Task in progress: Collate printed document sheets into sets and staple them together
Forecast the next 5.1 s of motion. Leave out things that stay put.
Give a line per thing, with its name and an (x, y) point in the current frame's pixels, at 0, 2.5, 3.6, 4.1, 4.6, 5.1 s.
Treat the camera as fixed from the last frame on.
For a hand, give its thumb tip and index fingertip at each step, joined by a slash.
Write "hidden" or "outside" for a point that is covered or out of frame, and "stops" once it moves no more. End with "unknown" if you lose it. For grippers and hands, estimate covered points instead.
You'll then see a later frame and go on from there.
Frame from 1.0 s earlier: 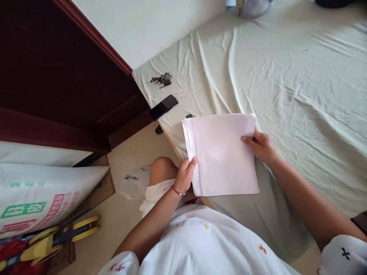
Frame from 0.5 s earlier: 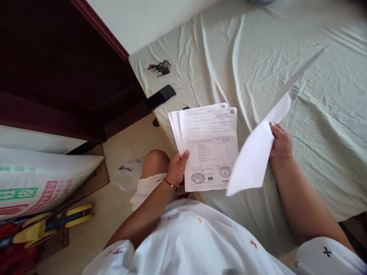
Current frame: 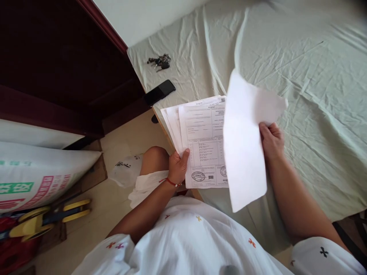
stack of printed document sheets: (204, 145) (195, 148) (211, 148) (208, 152) (206, 156) (207, 159)
blank white sheet of paper: (248, 137) (229, 151) hidden (269, 137) (261, 134) (230, 147)
left hand: (189, 149)/(192, 146) (188, 151)/(190, 151) (185, 149)/(193, 149) (197, 153)/(196, 150) (196, 154)/(199, 151) (193, 150)/(195, 154)
right hand: (260, 123)/(259, 124) (244, 134)/(245, 130) unknown

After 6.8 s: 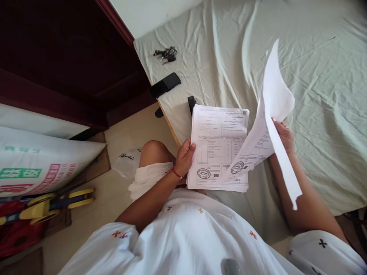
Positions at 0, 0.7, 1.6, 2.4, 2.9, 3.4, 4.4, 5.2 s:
blank white sheet of paper: (278, 113) (279, 134) (234, 148) (260, 140) hidden hidden (233, 146) hidden
right hand: (270, 118)/(268, 120) (264, 124)/(264, 126) (247, 128)/(246, 126) (270, 119)/(273, 123) unknown

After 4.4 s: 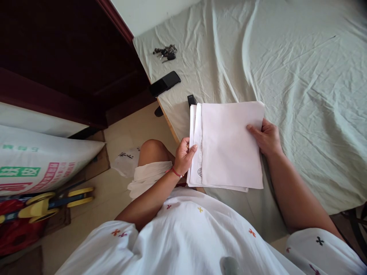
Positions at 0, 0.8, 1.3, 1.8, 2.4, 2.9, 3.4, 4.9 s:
blank white sheet of paper: (232, 145) hidden hidden (279, 130) (234, 141) (235, 140) stops

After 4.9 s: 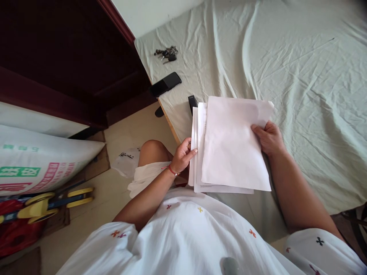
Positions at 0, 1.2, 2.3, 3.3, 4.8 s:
right hand: (250, 127)/(251, 124) (250, 126)/(251, 124) (254, 124)/(259, 131) (254, 124)/(262, 134) (252, 125)/(254, 132)

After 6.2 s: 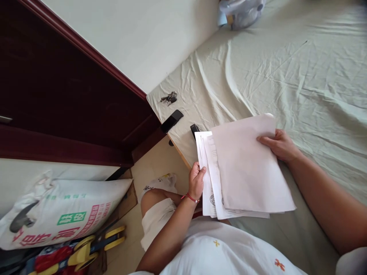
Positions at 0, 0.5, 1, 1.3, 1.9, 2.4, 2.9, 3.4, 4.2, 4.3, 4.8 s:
stack of printed document sheets: (227, 176) (229, 173) (231, 170) (232, 170) (234, 170) (232, 171) (233, 174) (232, 173) (233, 173) (233, 170) (228, 166)
blank white sheet of paper: (251, 163) (244, 163) (241, 160) (240, 165) (237, 171) (235, 171) (235, 175) (234, 174) (235, 173) (234, 170) (230, 166)
right hand: (255, 141)/(258, 139) (252, 140)/(254, 142) (252, 134)/(259, 139) (252, 136)/(263, 143) (247, 139)/(257, 147) (239, 135)/(234, 133) (214, 134)/(211, 135) (215, 133)/(212, 136) (210, 135)/(205, 136) (209, 133)/(204, 135) (210, 133)/(204, 123)

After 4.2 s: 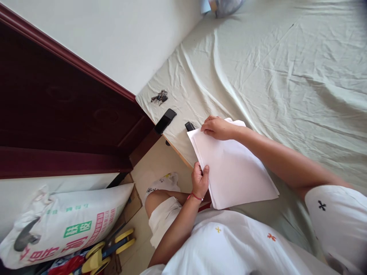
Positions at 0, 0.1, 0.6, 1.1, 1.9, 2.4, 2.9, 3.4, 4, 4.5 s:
stack of printed document sheets: (232, 166) (231, 163) (227, 160) (207, 132) (177, 113) (216, 121) (210, 137) (219, 144) (230, 143) (248, 166)
blank white sheet of paper: (233, 166) (232, 163) (228, 160) (207, 132) (177, 113) (216, 124) (211, 139) (219, 146) (230, 143) (248, 166)
left hand: (208, 165)/(207, 166) (208, 165)/(206, 166) (204, 165)/(204, 163) (188, 156)/(186, 147) (183, 143)/(187, 136) (183, 150)/(179, 141) (194, 153)/(187, 140) (196, 155)/(190, 146) (197, 152)/(199, 150) (210, 167)/(208, 173)
right hand: (205, 131)/(200, 133) (204, 129)/(200, 132) (205, 129)/(198, 120) (230, 145)/(227, 141) (249, 138)/(232, 125) (252, 133)/(251, 123) (249, 145)/(249, 144) (245, 150)/(241, 142) (256, 148)/(250, 142) (261, 157)/(255, 145)

